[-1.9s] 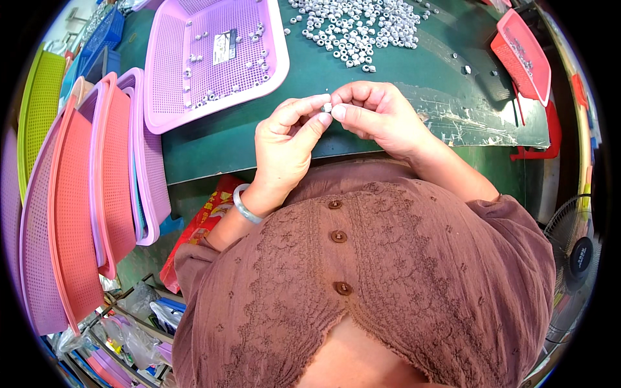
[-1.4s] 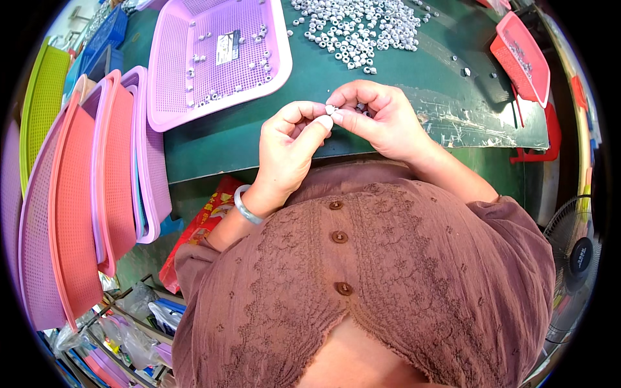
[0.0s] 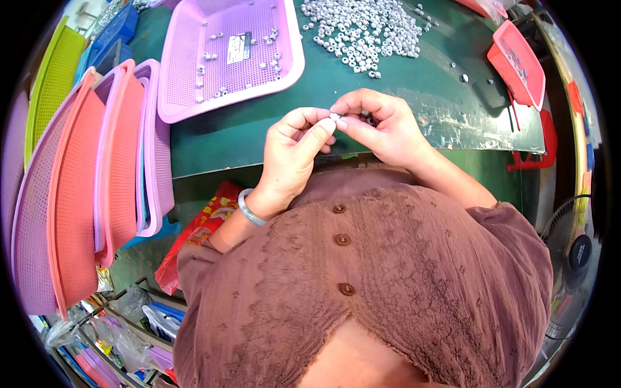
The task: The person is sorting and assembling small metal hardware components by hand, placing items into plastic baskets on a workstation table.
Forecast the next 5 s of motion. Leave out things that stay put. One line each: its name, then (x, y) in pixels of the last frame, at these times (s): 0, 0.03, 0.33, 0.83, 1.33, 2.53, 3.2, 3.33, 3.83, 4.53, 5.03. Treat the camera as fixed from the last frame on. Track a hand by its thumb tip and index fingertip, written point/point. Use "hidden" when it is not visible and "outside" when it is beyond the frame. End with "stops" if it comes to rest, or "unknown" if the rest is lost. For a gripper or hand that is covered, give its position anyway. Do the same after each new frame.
handful of silver metal fittings: (367, 116) (368, 117) (310, 155) (261, 145) (209, 120) (205, 100) (208, 103) (204, 101) (192, 96) (199, 99) (207, 95)
small silver metal fitting: hidden hidden hidden hidden (213, 62) (206, 65) (209, 64) (209, 64) (209, 64) (193, 75) (208, 85)
small silver metal fitting: hidden hidden hidden hidden hidden hidden hidden hidden hidden (249, 40) (233, 48)
left hand: (324, 119)/(332, 114) (322, 117)/(331, 114) (299, 105)/(333, 106) (258, 125)/(273, 113) (195, 92)/(217, 84) (196, 68)/(212, 73) (201, 73)/(211, 68) (203, 73)/(211, 66) (209, 75)/(208, 60) (190, 79)/(197, 68) (198, 83)/(206, 65)
right hand: (342, 123)/(337, 114) (342, 123)/(337, 114) (324, 162)/(310, 148) (273, 54)/(265, 56) (219, 67)/(202, 53) (214, 60)/(196, 49) (221, 58)/(197, 42) (220, 59)/(193, 40) (220, 63)/(193, 36) (261, 35)/(250, 30) (260, 44)/(258, 39)

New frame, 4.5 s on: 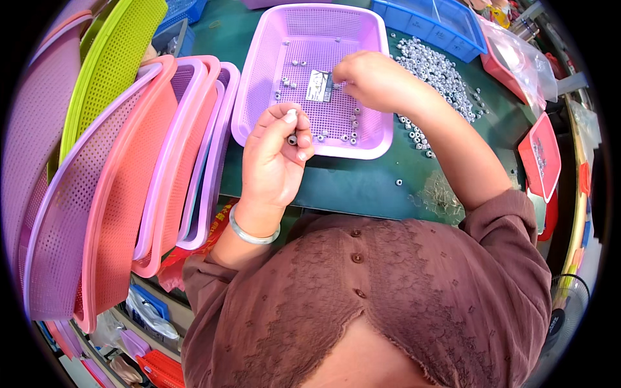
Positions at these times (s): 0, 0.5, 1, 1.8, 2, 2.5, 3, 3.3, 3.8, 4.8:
handful of silver metal fittings: (292, 140) (300, 138) (302, 145) (310, 144) (311, 144) (310, 147) (298, 130) (299, 128) (301, 131) (305, 136)
small silver metal fitting: (292, 113) (303, 128) hidden hidden hidden hidden hidden hidden hidden hidden
small silver metal fitting: (337, 86) (328, 95) (315, 106) (320, 111) (323, 112) (324, 112) (324, 114) (325, 115) (311, 111) hidden
left hand: (288, 116)/(297, 107) (294, 123)/(305, 106) (305, 110)/(312, 110) (307, 113)/(320, 117) (308, 114)/(320, 116) (314, 115)/(322, 111) (321, 122)/(326, 105) (326, 124)/(325, 103) (309, 116)/(314, 106) (305, 104)/(319, 106)
right hand: (350, 86)/(340, 77) (338, 89)/(336, 82) (325, 111)/(319, 98) (331, 114)/(321, 106) (333, 115)/(326, 106) (333, 117)/(327, 107) (335, 119)/(328, 100) (335, 119)/(326, 96) (353, 66)/(346, 57) (330, 100)/(320, 78)

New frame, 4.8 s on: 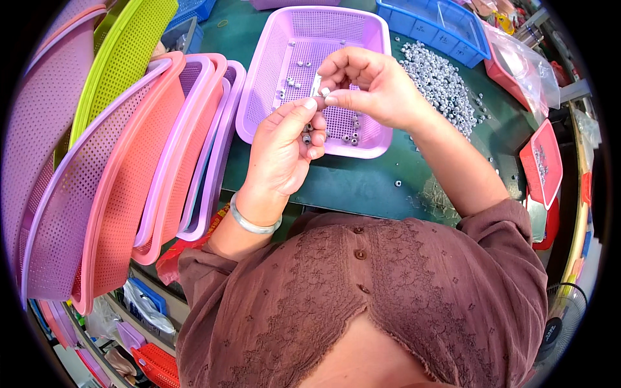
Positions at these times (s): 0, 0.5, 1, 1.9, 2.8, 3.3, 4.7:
small silver metal fitting: (325, 92) (330, 101) (330, 102) (334, 106) (331, 109) (332, 112) (333, 117)
left hand: (307, 103)/(321, 105) (323, 105)/(326, 104) (326, 111)/(325, 99) (326, 112)/(330, 105) (324, 117)/(327, 105) (325, 115)/(330, 108) (333, 128)/(329, 105)
right hand: (331, 99)/(323, 78) (340, 109)/(328, 73) (340, 109)/(335, 97) (346, 110)/(341, 101) (343, 112)/(338, 103) (343, 117)/(335, 105) (345, 121)/(342, 107)

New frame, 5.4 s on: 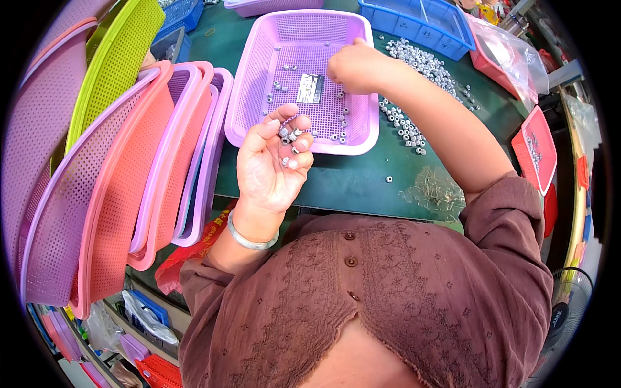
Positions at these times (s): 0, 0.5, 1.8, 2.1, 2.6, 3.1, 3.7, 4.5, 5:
small silver metal fitting: (341, 94) (308, 97) (311, 110) (313, 111) (315, 111) (315, 112) hidden hidden hidden
left hand: (273, 118)/(294, 111) (282, 114)/(301, 113) (302, 115)/(310, 109) (306, 116)/(313, 108) (311, 118)/(316, 110) (315, 122)/(314, 108) (277, 117)/(296, 118) (285, 129)/(298, 111) (294, 121)/(303, 115)
right hand: (354, 82)/(344, 82) (316, 105)/(311, 94) (322, 113)/(317, 107) (324, 115)/(316, 107) (327, 116)/(321, 106) (326, 115)/(319, 103) (348, 113)/(340, 111) (350, 120)/(342, 118) (324, 117)/(323, 113)

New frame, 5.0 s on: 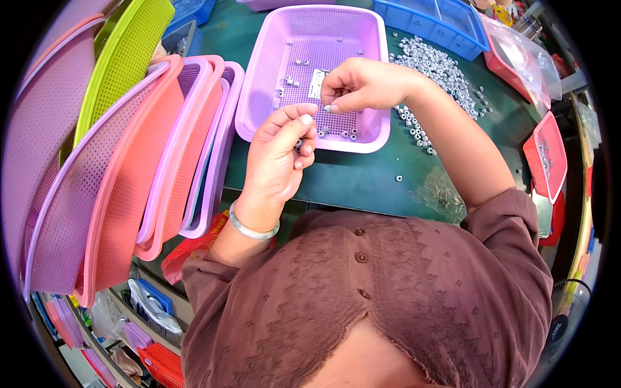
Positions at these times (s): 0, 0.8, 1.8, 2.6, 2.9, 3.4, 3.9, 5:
handful of silver metal fittings: (298, 145) (323, 144) (325, 148) (332, 158) (341, 165) (357, 177) (353, 176) hidden
small two-piece silver metal fitting: (328, 109) (338, 114) (341, 116) (351, 123) (362, 133) (381, 144) (376, 144) (360, 123)
left hand: (304, 117)/(314, 111) (323, 112)/(335, 121) (326, 116)/(336, 121) (334, 121)/(349, 132) (342, 129)/(357, 140) (365, 139)/(375, 151) (360, 138)/(368, 151) (347, 125)/(356, 122)
right hand: (335, 113)/(334, 109) (347, 119)/(339, 114) (349, 121)/(340, 115) (363, 127)/(354, 125) (374, 137)/(365, 135) (392, 148)/(380, 147) (389, 148)/(377, 146) (372, 127)/(365, 118)

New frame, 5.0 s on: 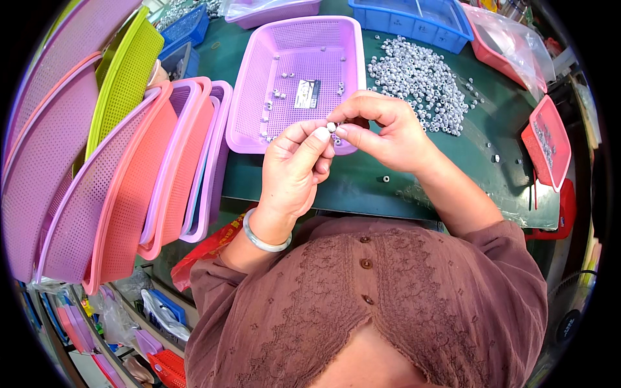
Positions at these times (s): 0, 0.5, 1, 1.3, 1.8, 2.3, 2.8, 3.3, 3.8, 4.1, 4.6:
small two-piece silver metal fitting: (331, 127) (326, 124) (321, 124) (320, 120) stops
left hand: (320, 130)/(328, 126) (319, 133)/(320, 117) (314, 132)/(317, 115) (312, 130)/(312, 115) (307, 121)/(316, 122) (314, 125)/(312, 115) (313, 126)/(312, 116) (306, 124)/(310, 114) (307, 127)/(312, 115) stops
right hand: (342, 129)/(335, 122) (333, 129)/(328, 119) (327, 129)/(323, 127) (326, 126)/(320, 121) (329, 123)/(321, 115) (327, 123)/(322, 112) (327, 122)/(320, 110) (328, 123)/(319, 95) (326, 123)/(318, 97) (326, 123)/(318, 98) (326, 122)/(318, 103)

